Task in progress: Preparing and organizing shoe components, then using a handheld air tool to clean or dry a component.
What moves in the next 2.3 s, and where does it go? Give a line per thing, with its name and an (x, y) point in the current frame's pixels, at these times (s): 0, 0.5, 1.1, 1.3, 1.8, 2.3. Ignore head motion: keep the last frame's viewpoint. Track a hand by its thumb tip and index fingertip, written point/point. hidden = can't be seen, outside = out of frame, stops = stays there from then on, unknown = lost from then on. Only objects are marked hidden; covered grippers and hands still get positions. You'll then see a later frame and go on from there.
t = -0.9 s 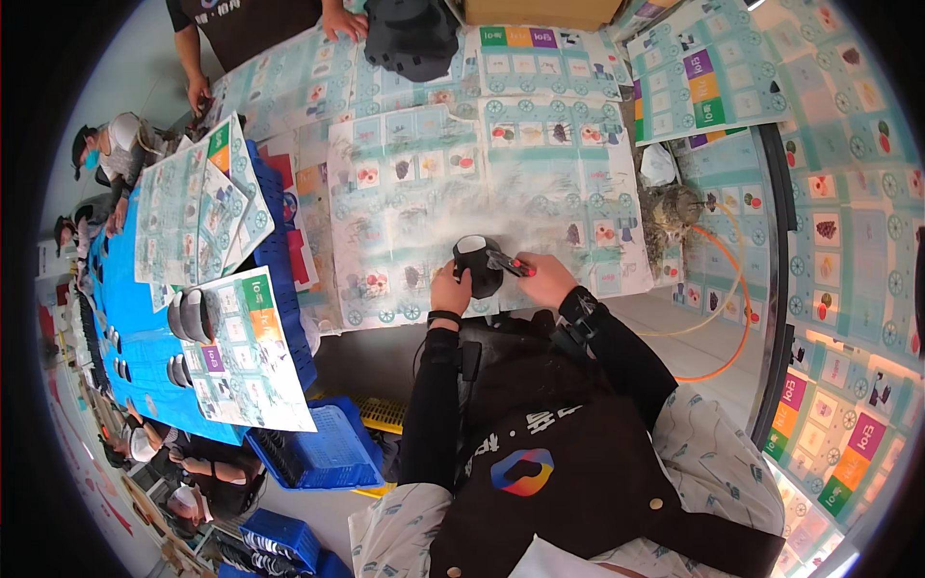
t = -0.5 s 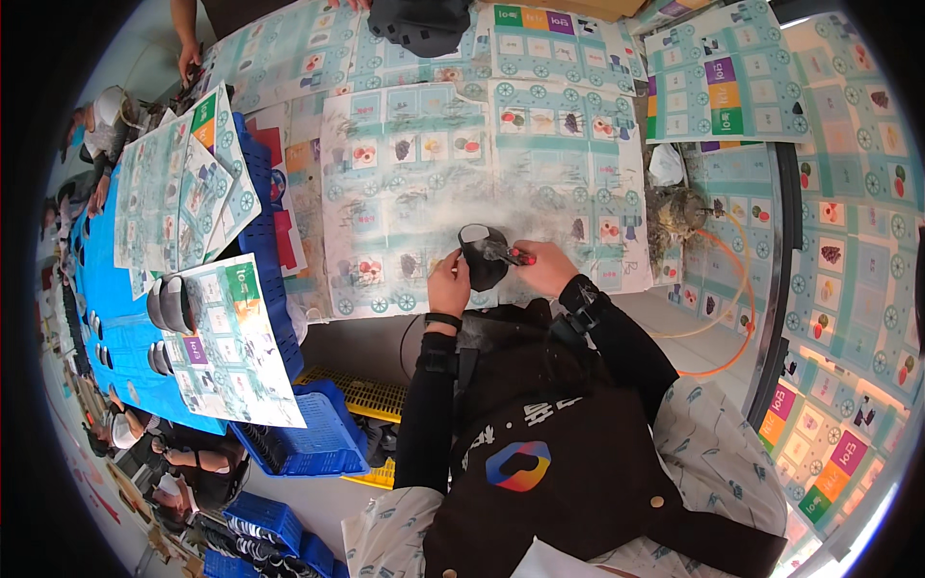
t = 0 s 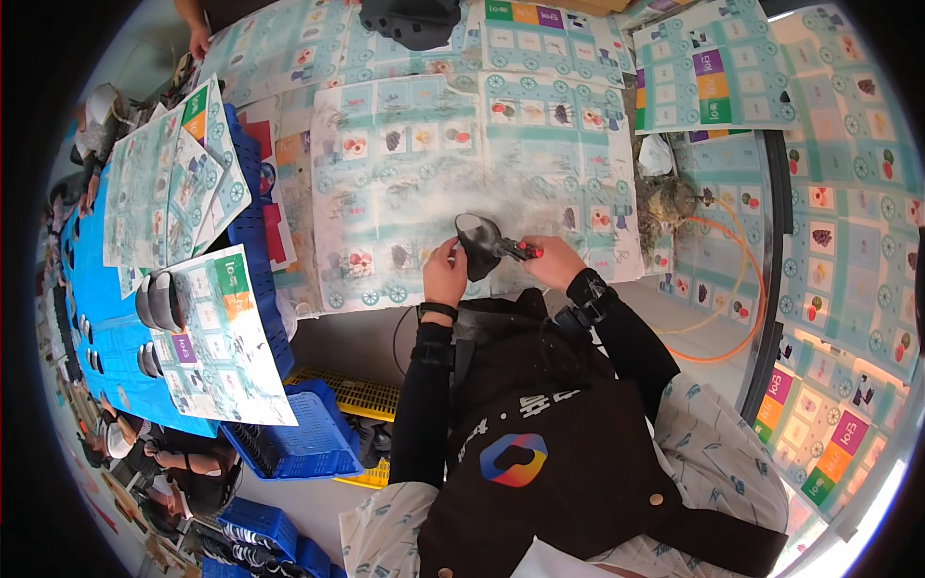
handheld air spray gun with red knob: (516, 250) (521, 257) (515, 266) (516, 272) (522, 271) (494, 236)
left hand: (461, 245)/(457, 236) (456, 242)/(452, 231) (457, 246)/(453, 235) (462, 245)/(456, 234) (472, 244)/(461, 235) (442, 247)/(437, 240)
right hand: (527, 253)/(523, 247) (526, 266)/(522, 255) (521, 278)/(521, 269) (524, 281)/(524, 272) (533, 277)/(527, 263) (498, 245)/(498, 237)

